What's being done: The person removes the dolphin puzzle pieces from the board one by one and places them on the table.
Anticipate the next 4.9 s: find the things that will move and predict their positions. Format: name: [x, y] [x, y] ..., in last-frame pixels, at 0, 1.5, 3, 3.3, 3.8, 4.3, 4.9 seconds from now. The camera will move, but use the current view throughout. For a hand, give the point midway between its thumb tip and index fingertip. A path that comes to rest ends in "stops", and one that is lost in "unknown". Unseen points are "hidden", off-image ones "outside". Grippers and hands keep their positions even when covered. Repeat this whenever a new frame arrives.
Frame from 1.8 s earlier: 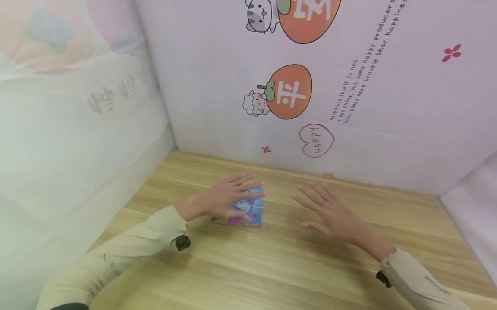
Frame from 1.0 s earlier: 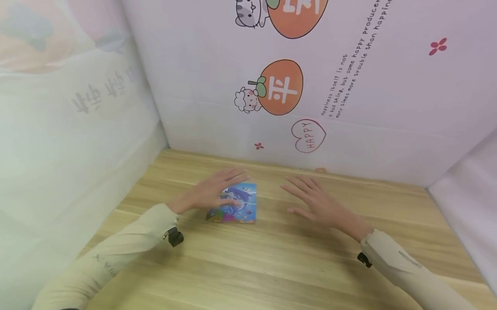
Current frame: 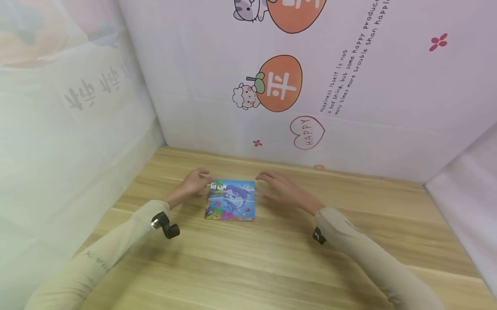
dolphin puzzle board: [231, 200] [243, 200] stops
palm tree puzzle piece: [218, 186] [218, 186] [232, 181] [233, 181] [242, 178] [272, 179] [291, 188]
left hand: [217, 175] [230, 182] [232, 187] stops
right hand: [262, 187] [241, 189] [240, 184] [240, 183] [248, 178] [279, 178] [299, 184]

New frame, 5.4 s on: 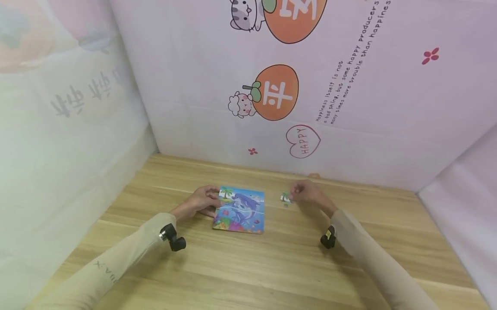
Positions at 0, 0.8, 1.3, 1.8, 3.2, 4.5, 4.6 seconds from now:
dolphin head puzzle piece: [241, 195] [241, 195] [241, 195] [241, 195] [250, 194] [283, 187] [285, 188]
right hand: [296, 196] [295, 191] [277, 191] [260, 195] [252, 200] [291, 186] [295, 187]

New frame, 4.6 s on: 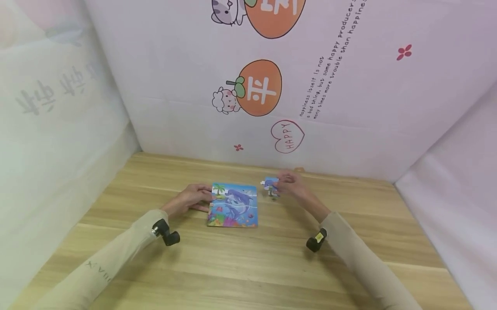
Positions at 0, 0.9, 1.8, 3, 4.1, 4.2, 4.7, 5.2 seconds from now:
dolphin head puzzle piece: [270, 183] [296, 194] [293, 194] hidden [294, 196] stops
right hand: [280, 182] [306, 192] [304, 194] [275, 187] [250, 198] stops

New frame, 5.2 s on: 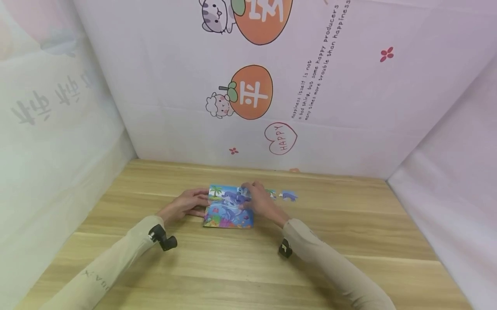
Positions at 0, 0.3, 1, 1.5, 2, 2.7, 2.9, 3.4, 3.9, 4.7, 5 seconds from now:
blue and purple corner puzzle piece: [245, 191] [245, 191] [248, 189] [266, 189] [290, 189] [307, 194] [307, 197] stops
right hand: [245, 196] [245, 193] [255, 187] [274, 185] [297, 183] [315, 191] [315, 195] [314, 196] [315, 194] [291, 194] [276, 197]

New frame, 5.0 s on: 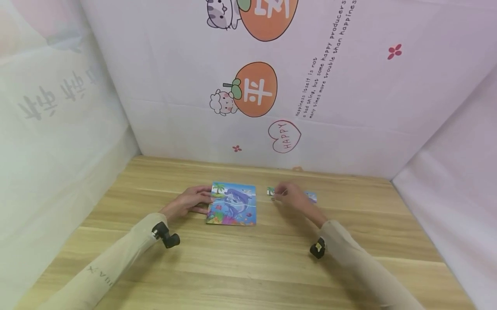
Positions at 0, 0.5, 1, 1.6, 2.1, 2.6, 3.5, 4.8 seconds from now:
blue puzzle piece with red fish: [217, 203] [217, 203] [217, 203] [217, 203] [217, 201] [219, 199] [220, 199] [267, 207]
right hand: [279, 195] [252, 196] [229, 196] [224, 203] [223, 201] [228, 197] [229, 198] [278, 201]

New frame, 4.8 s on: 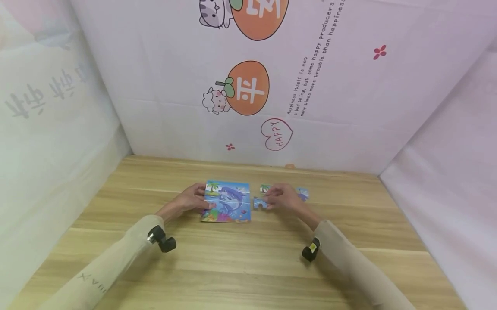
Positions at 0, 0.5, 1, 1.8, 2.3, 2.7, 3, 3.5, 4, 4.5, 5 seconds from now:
dolphin body puzzle piece: [228, 201] [228, 201] [228, 201] [228, 201] [228, 201] [228, 201] [227, 198] [226, 195] [226, 196] [230, 192] [248, 195]
right hand: [271, 198] [279, 202] [277, 202] [266, 197] [242, 197] [230, 199] [230, 199] [230, 196] [233, 196] [237, 190] [256, 193]

